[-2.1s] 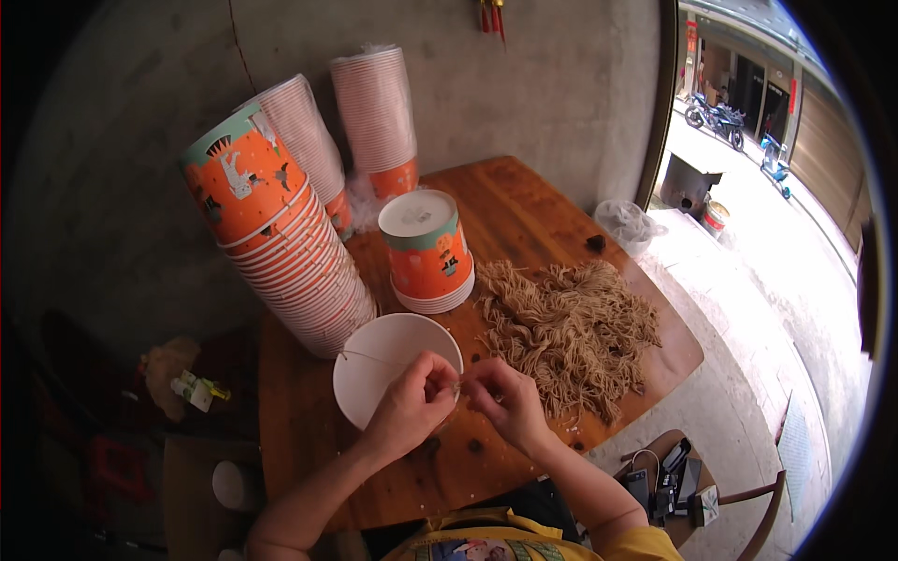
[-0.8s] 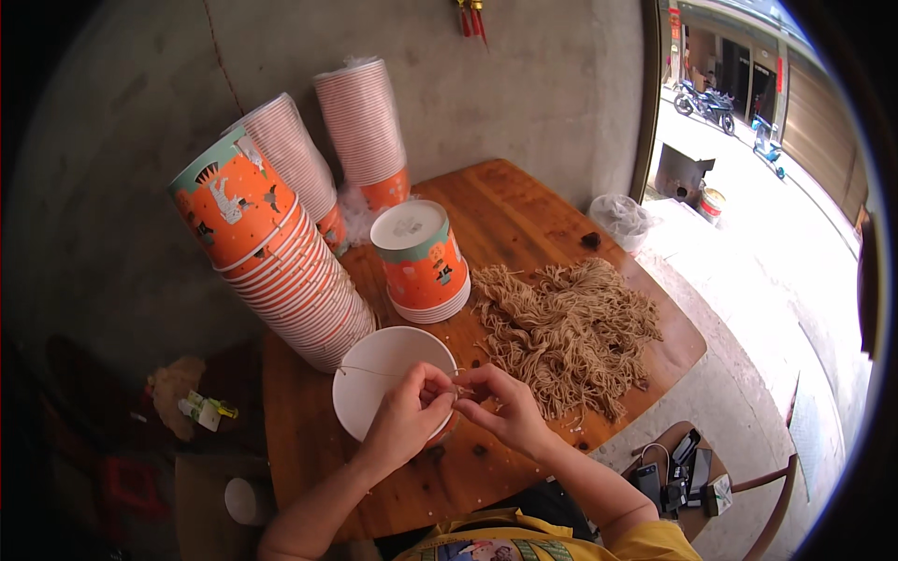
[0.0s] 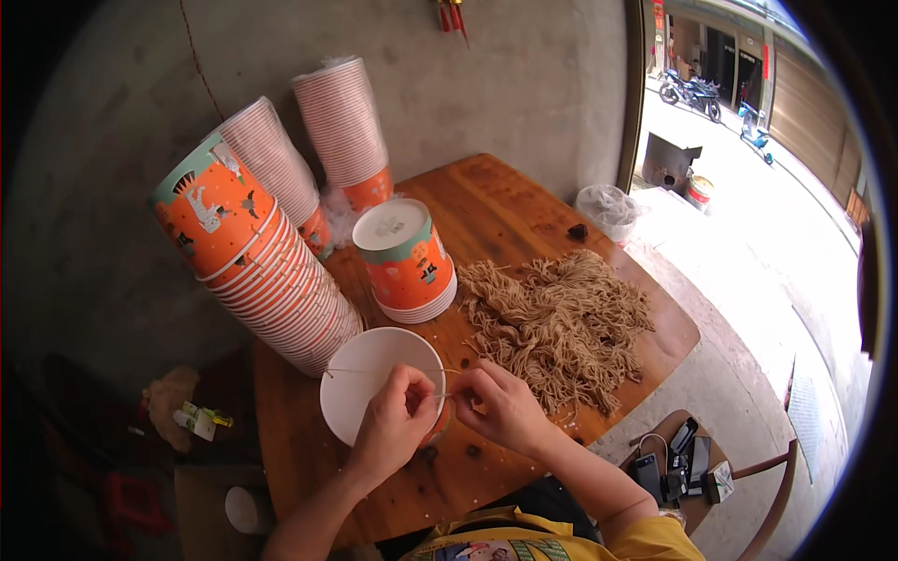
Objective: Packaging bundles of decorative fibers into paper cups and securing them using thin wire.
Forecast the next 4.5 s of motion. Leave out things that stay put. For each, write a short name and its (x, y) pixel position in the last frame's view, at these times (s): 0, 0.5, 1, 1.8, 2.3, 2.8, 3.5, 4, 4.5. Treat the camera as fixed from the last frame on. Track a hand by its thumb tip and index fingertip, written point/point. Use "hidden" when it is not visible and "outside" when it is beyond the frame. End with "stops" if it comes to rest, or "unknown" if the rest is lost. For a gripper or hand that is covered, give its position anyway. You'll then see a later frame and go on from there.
orange paper cup with green base: (383, 387) (382, 388) (380, 388) (382, 385) (383, 389) (377, 382) (383, 390) (219, 280) (189, 163)
piece of tan twine: (386, 372) (386, 375) (384, 372) (447, 391) (427, 416) (379, 405) (393, 392) hidden hidden
left hand: (434, 398)/(425, 388) (435, 400)/(437, 387) (431, 400)/(432, 385) (427, 399)/(429, 384) (411, 455)/(398, 446) (388, 420)/(376, 419) (375, 441)/(372, 433) (137, 214)/(156, 197) (149, 193)/(141, 155)
right hand: (460, 397)/(460, 386) (463, 398)/(465, 383) (468, 394)/(468, 384) (467, 413)/(470, 407) (449, 404)/(439, 396) (389, 404)/(382, 396) (423, 356)/(416, 350) (276, 324)/(255, 185) (221, 157)/(230, 153)

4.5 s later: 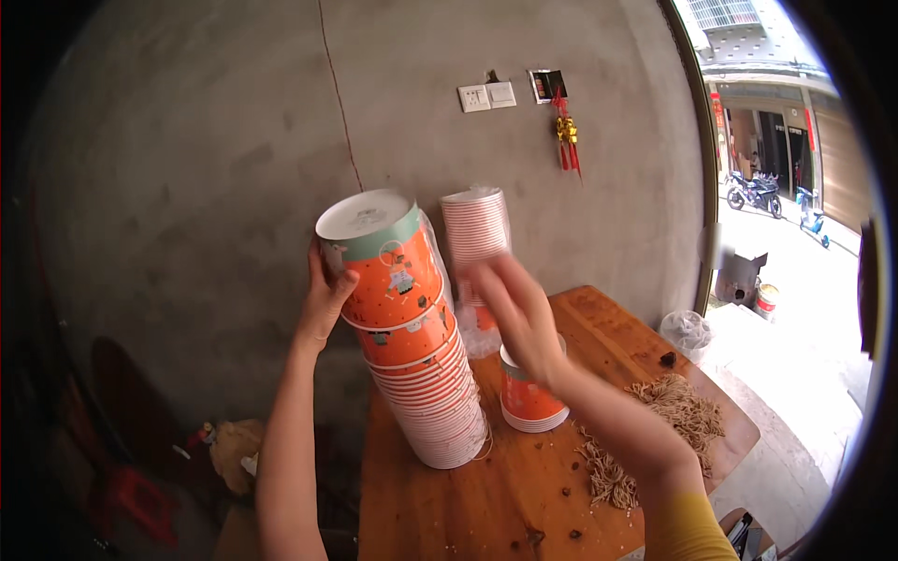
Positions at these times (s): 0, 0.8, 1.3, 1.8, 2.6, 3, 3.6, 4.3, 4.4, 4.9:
orange paper cup with green base: (383, 259) (390, 297) stops
orange paper cup with green base: (528, 388) (528, 388) (542, 368) (533, 351) (564, 468) (537, 451) (537, 434) (542, 447) stops
left hand: (351, 275)/(319, 229) (499, 405)/(490, 375) (545, 373)/(509, 354) (534, 346)/(494, 331) (507, 465)/(542, 460) (470, 499)/(478, 497) (492, 465)/(507, 452) (580, 528)/(593, 511) (589, 528)/(600, 513) (607, 500)/(611, 481)
right hand: (473, 281)/(465, 275) outside (751, 516)/(750, 513) (662, 511)/(659, 532) (606, 450)/(607, 422) (597, 438)/(587, 432) (675, 493)/(662, 484) (665, 479)/(664, 469) (668, 459)/(671, 450) (656, 447)/(656, 444)

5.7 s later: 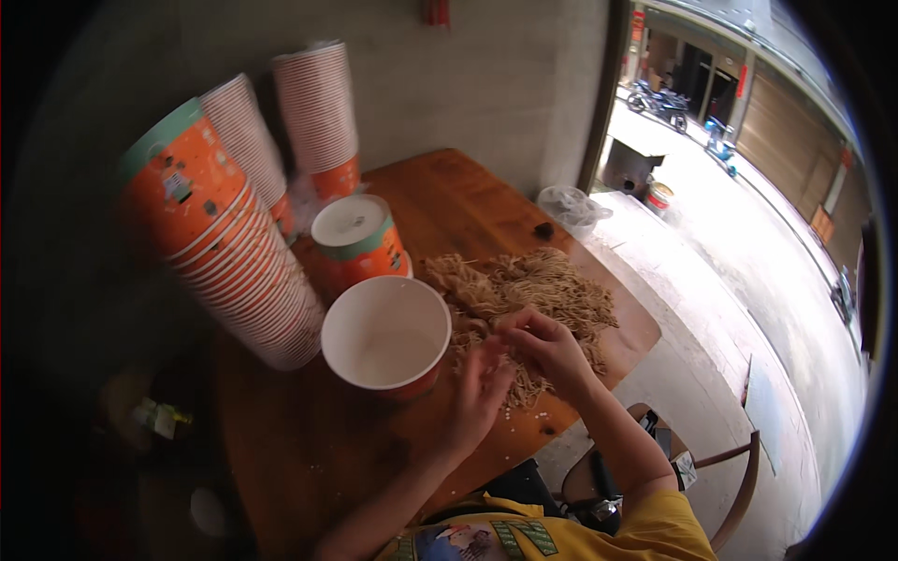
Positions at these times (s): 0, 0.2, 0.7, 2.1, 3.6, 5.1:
orange paper cup with green base: (387, 337) (387, 337) (387, 337) (387, 337) (379, 365) (368, 356)
piece of tan twine: (495, 338) (486, 364) (472, 374) (446, 441) hidden hidden
left hand: (504, 369)/(501, 353) (500, 382)/(510, 382) (489, 381)/(486, 365) (451, 458)/(444, 455) (346, 374)/(355, 357) (361, 379)/(367, 368)
right hand: (509, 329)/(506, 333) (507, 341)/(503, 344) (490, 367)/(484, 369) (460, 450)/(458, 437) (437, 389)/(438, 382) (433, 386)/(436, 379)

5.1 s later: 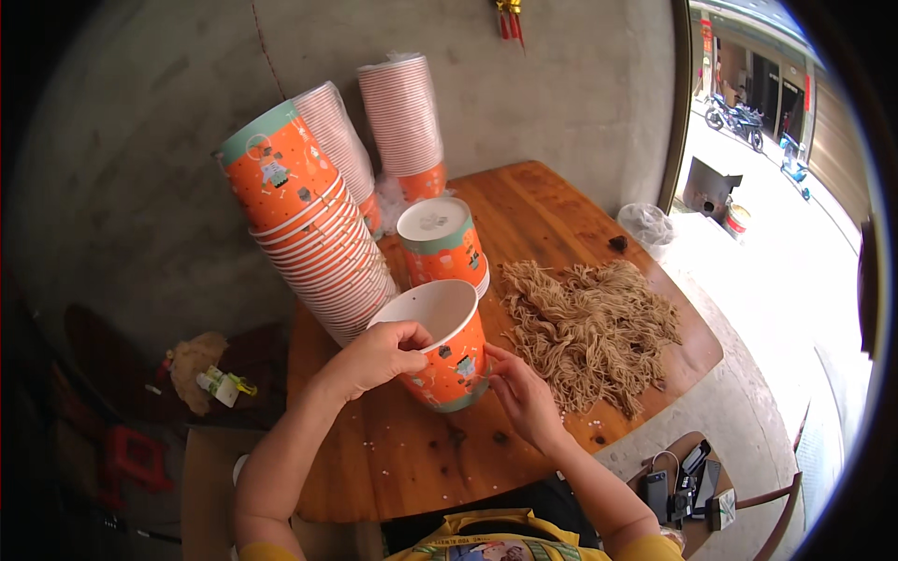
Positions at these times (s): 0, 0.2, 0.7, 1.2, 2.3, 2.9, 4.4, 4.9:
orange paper cup with green base: (436, 346) (440, 341) (454, 339) (456, 339) (455, 342) (448, 347) (455, 354) (452, 356)
piece of tan twine: hidden hidden (480, 375) (477, 373) (490, 372) (481, 358) (493, 343) (508, 365)
left hand: (426, 363)/(433, 354) (436, 365)/(444, 356) (454, 367)/(463, 356) (450, 366)/(462, 350) (481, 369)/(491, 366) (465, 349)/(467, 343) (498, 362)/(507, 364) (497, 359)/(501, 366)
right hand: (493, 380)/(497, 374) (480, 390)/(481, 381) (487, 394)/(488, 383) (484, 384)/(487, 376) (493, 378)/(503, 376) (508, 369)/(513, 358) (509, 320)/(495, 324) (515, 366)/(525, 360)

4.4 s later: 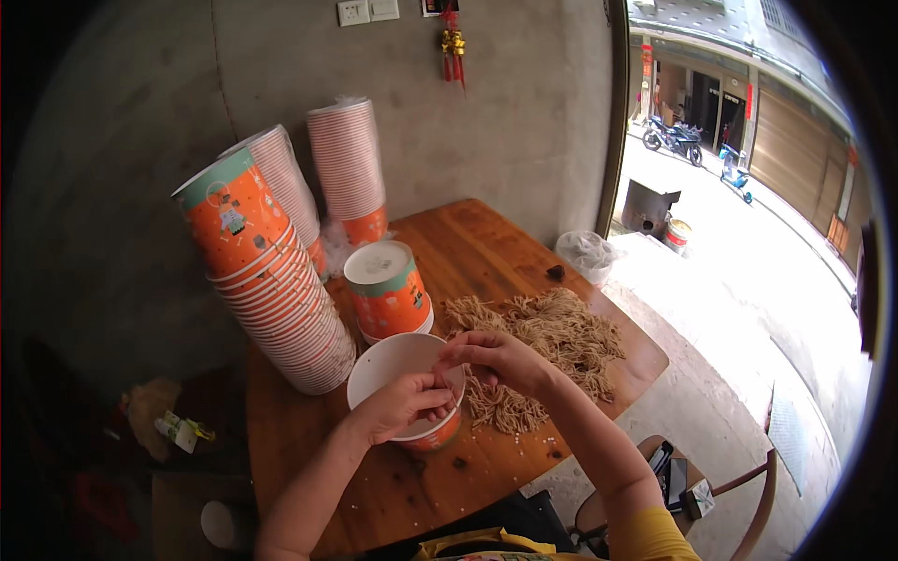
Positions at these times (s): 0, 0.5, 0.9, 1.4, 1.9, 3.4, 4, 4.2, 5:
piece of tan twine: (443, 376) (459, 395) (461, 397) (455, 400) (455, 391) (472, 389) (468, 389) (460, 391) (470, 392)
left hand: (449, 393)/(458, 394) (448, 390)/(453, 397) (445, 398)/(450, 387) (452, 402)/(447, 379) (454, 401)/(452, 387) (457, 401)/(456, 373) (454, 395)/(452, 370) (458, 395)/(454, 371) (465, 393)/(461, 375)
right hand: (456, 354)/(443, 358) (466, 395)/(475, 389) (469, 393)/(471, 382) (459, 406)/(467, 397) (462, 398)/(468, 395) (488, 376)/(481, 376) (472, 392)/(474, 388) stops

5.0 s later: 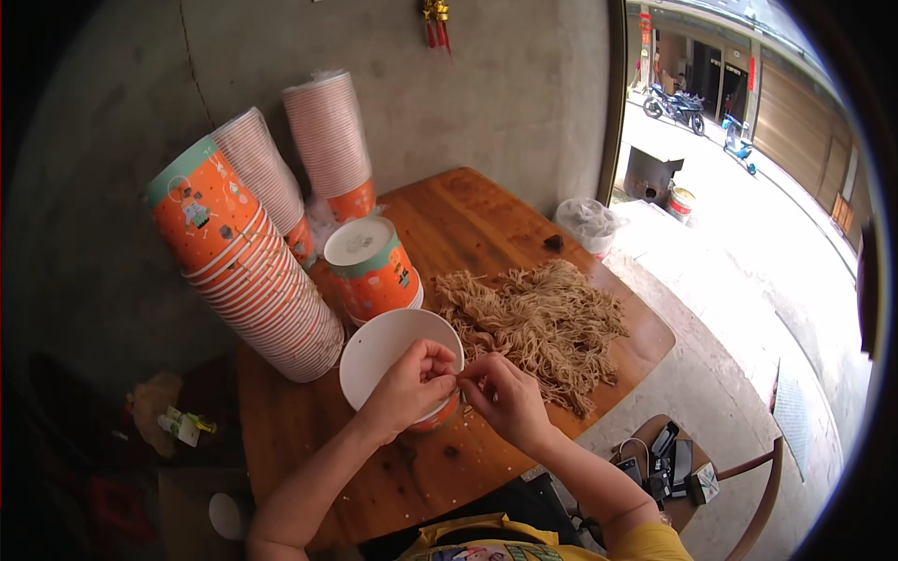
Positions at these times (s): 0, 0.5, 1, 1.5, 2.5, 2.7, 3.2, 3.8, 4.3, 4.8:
piece of tan twine: (459, 379) (456, 386) (457, 387) (459, 390) (456, 396) (475, 393) (422, 408) (412, 368) (406, 379) (408, 367)
left hand: (454, 379)/(450, 359) (448, 391)/(446, 379) (447, 385)/(444, 378) (446, 384)/(440, 376) (442, 386)/(437, 379) (438, 414)/(431, 402) (402, 428)/(400, 419) (405, 421)/(397, 413) (403, 425)/(396, 410) (399, 425)/(398, 418)
right hand: (464, 385)/(470, 377) (465, 388)/(470, 381) (464, 392)/(469, 384) (470, 392)/(471, 385) (465, 402)/(468, 387) (493, 405)/(493, 387) (426, 383)/(422, 378) (425, 349)/(430, 350) (417, 348)/(423, 350) (422, 343)/(427, 341)

